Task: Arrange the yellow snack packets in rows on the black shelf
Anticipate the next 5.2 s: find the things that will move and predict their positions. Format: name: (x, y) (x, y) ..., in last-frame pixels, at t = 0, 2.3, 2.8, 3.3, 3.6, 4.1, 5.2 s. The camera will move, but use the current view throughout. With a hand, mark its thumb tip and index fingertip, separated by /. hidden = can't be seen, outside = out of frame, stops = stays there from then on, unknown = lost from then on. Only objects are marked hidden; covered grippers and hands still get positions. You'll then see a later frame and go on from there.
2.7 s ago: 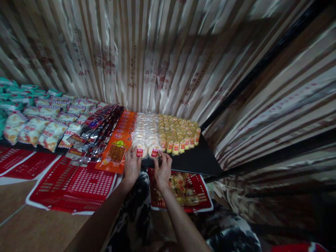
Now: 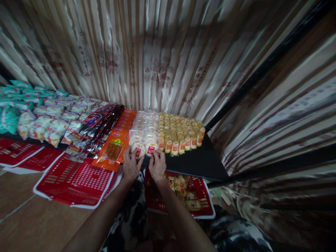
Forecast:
yellow snack packet: hidden hidden hidden hidden (173, 185) (188, 191) (213, 177)
left hand: (142, 157)/(138, 150) (153, 182)/(154, 182) unknown
right hand: (154, 158)/(151, 151) (165, 187)/(161, 183) unknown

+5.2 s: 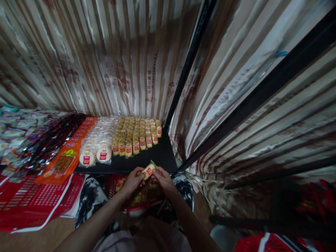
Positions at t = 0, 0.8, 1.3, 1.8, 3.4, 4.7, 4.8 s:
yellow snack packet: (149, 171) (151, 163) (159, 148) (163, 135) (160, 136) stops
left hand: (146, 173)/(146, 173) (149, 158)/(149, 155) (158, 144)/(157, 140) (160, 142)/(163, 139) (143, 210)/(147, 203) (136, 202)/(139, 197) (135, 200)/(138, 195)
right hand: (152, 170)/(151, 170) (153, 167)/(154, 160) (160, 152)/(162, 147) unknown

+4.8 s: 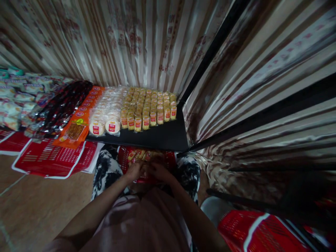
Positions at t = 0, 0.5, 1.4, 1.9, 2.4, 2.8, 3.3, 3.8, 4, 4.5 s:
yellow snack packet: hidden (148, 166) (158, 150) (165, 148) (167, 142) (169, 138) (176, 129) (180, 113) (181, 106) (185, 95)
left hand: (143, 170)/(146, 166) (147, 173)/(150, 167) (149, 153)/(151, 142) (157, 143)/(157, 140) (162, 142)/(158, 129) (168, 141)/(162, 132) (172, 133)/(172, 131) (178, 113)/(178, 106) (178, 104)/(179, 100) (183, 95)/(184, 91)
right hand: (149, 170)/(147, 168) (153, 170)/(151, 163) (166, 155)/(163, 150) (171, 154)/(168, 146) (176, 153)/(178, 144) (175, 142)/(174, 138) (179, 128)/(182, 125) (184, 114)/(184, 111) (187, 112)/(186, 109) (176, 116)/(177, 112)

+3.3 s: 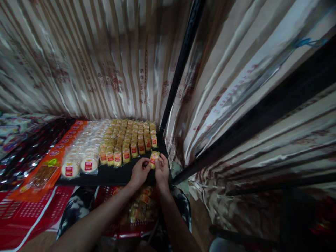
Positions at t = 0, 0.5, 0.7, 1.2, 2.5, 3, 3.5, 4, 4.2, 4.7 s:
yellow snack packet: (154, 160) (157, 142) (158, 135) (161, 124) hidden (158, 128) stops
yellow snack packet: (127, 155) (127, 155) (127, 155) (127, 155) (127, 155) (127, 155) (127, 155) (127, 157) (128, 158) (138, 152)
left hand: (150, 165)/(151, 163) (155, 142)/(155, 135) (155, 134)/(155, 130) (159, 124)/(160, 121) (159, 125)/(163, 123) (143, 164)/(149, 158) (123, 169)/(126, 158) (124, 167)/(126, 156) (127, 166)/(126, 156) (136, 151)/(134, 145)
right hand: (157, 159)/(160, 154) (160, 143)/(161, 140) (163, 141)/(164, 137) (155, 145)/(156, 140) (155, 147)/(156, 141) (154, 147)/(153, 141) (131, 158)/(130, 151) (130, 159)/(130, 155) (132, 161)/(131, 157) (144, 156)/(142, 152)

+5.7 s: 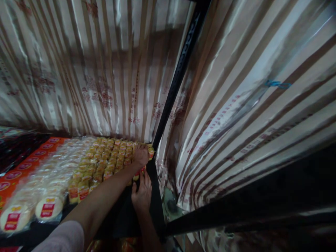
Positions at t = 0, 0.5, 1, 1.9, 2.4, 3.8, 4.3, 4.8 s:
yellow snack packet: (89, 197) (89, 197) (89, 197) (98, 194) (136, 171) (151, 155) (150, 157) (150, 157)
left hand: (149, 154)/(149, 150) (147, 150)/(149, 147) (126, 202)/(133, 191) (87, 215)/(89, 196) (132, 170)/(132, 157) (148, 155)/(154, 153) (130, 177)/(136, 167) (72, 212)/(74, 193)
right hand: (137, 184)/(140, 171) (138, 185)/(140, 172) (139, 183)/(140, 170) (101, 203)/(104, 191) (139, 181)/(143, 170) (148, 167)/(148, 161) (147, 171)/(145, 163) (87, 200)/(82, 191)

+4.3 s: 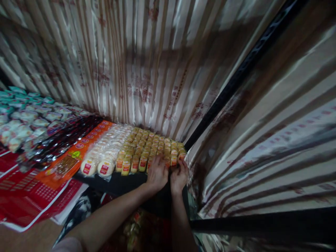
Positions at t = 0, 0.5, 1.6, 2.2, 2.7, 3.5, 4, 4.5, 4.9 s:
yellow snack packet: (126, 167) (126, 167) (175, 163) (186, 160) (184, 160) (180, 161) stops
yellow snack packet: hidden hidden (129, 176) (129, 176) (129, 176) (129, 176) (126, 177) (143, 180) (175, 174)
left hand: (165, 168)/(171, 161) (119, 178)/(121, 165) (174, 165)/(175, 155) (184, 161)/(187, 158) (179, 158)/(182, 155) (156, 180)/(161, 172) (123, 184)/(121, 174) (143, 183)/(142, 180) (173, 174)/(174, 168)
right hand: (179, 168)/(178, 160) (130, 174)/(127, 166) (177, 176)/(179, 167) (180, 170)/(185, 162) (176, 169)/(181, 161) (174, 176)/(172, 166) (131, 181)/(130, 172) (147, 190)/(147, 180) (172, 186)/(181, 176)

